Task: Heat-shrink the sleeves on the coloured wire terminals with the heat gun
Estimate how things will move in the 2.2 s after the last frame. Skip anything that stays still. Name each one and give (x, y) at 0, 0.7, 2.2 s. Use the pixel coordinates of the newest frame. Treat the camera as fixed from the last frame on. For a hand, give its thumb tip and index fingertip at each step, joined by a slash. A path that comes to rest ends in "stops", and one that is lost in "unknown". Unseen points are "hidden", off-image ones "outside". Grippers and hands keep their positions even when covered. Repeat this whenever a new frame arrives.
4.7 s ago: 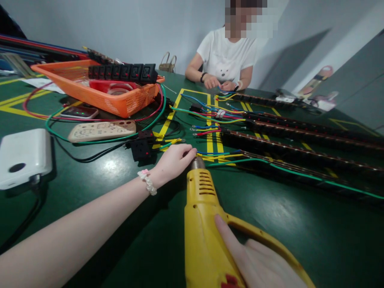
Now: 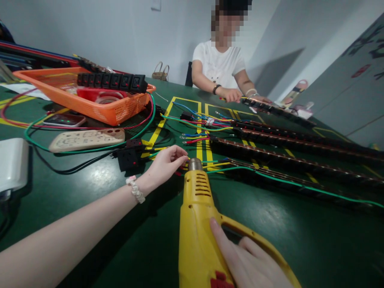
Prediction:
yellow heat gun: (202, 230) (201, 230) (216, 227)
left hand: (188, 157)/(186, 157) (190, 153)/(184, 153) (182, 149)/(184, 154)
right hand: (222, 284)/(214, 219) (231, 267)/(214, 219) (238, 270)/(232, 216)

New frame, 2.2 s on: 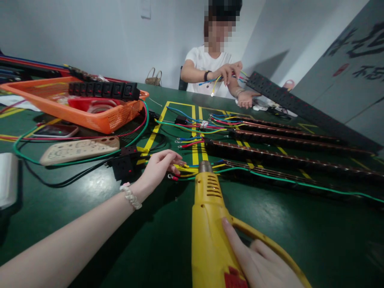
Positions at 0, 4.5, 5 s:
yellow heat gun: (213, 230) (225, 228) (219, 229)
left hand: (177, 154)/(179, 159) (184, 165)/(188, 162) (184, 163)/(180, 166)
right hand: (236, 272)/(227, 219) (242, 277)/(237, 219) unknown

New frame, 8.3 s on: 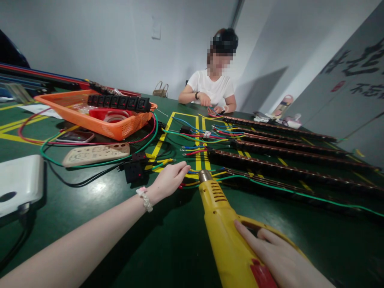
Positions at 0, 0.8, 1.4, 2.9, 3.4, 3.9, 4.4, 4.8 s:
yellow heat gun: (227, 234) (229, 229) (208, 234) (242, 234) (221, 237) (209, 237) (241, 236) (248, 235)
bunch of coloured wires with terminals: (194, 176) (195, 174) (205, 174) (195, 177) (191, 177) (204, 177) (193, 177) (195, 177)
right hand: outside/(233, 223) outside/(238, 220) outside/(216, 217) outside/(255, 224) outside/(235, 230) outside/(220, 227) outside/(257, 223) outside/(264, 221)

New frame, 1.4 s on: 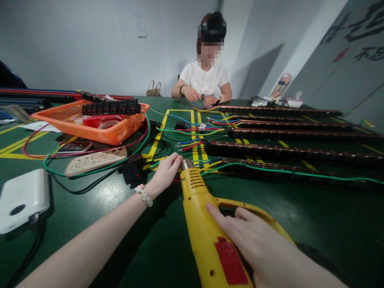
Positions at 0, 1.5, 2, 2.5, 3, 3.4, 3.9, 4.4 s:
yellow heat gun: (206, 222) (239, 219) (218, 224) (204, 225) (236, 221) (245, 219) (224, 221) (208, 222)
bunch of coloured wires with terminals: (201, 166) (191, 170) (188, 171) (201, 169) (190, 171) (191, 170) (188, 170) (200, 167)
right hand: outside/(209, 205) outside/(250, 207) outside/(229, 216) outside/(213, 214) outside/(249, 206) outside/(257, 203) outside/(240, 211) outside/(220, 214)

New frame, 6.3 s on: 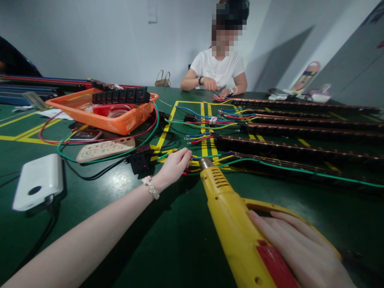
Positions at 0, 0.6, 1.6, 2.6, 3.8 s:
yellow heat gun: (234, 224) (218, 225) (261, 221) (261, 224) (218, 214)
bunch of coloured wires with terminals: (196, 164) (206, 163) (202, 165) (207, 164) (190, 161)
left hand: (192, 151)/(189, 163) (193, 153)/(188, 163) (192, 155)/(189, 164) (197, 161)/(194, 162) (190, 149)/(193, 149)
right hand: outside/(256, 219) (253, 277)/(237, 217) outside/(288, 216) outside/(278, 211) outside/(225, 204)

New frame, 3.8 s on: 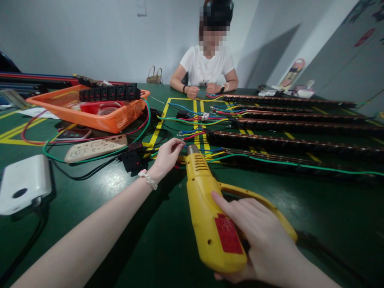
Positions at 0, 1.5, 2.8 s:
yellow heat gun: (209, 205) (245, 190) (262, 201)
bunch of coloured wires with terminals: (182, 157) (190, 155) (192, 156)
right hand: (218, 278)/(215, 194) (271, 235)/(252, 177) (274, 187)/(259, 166)

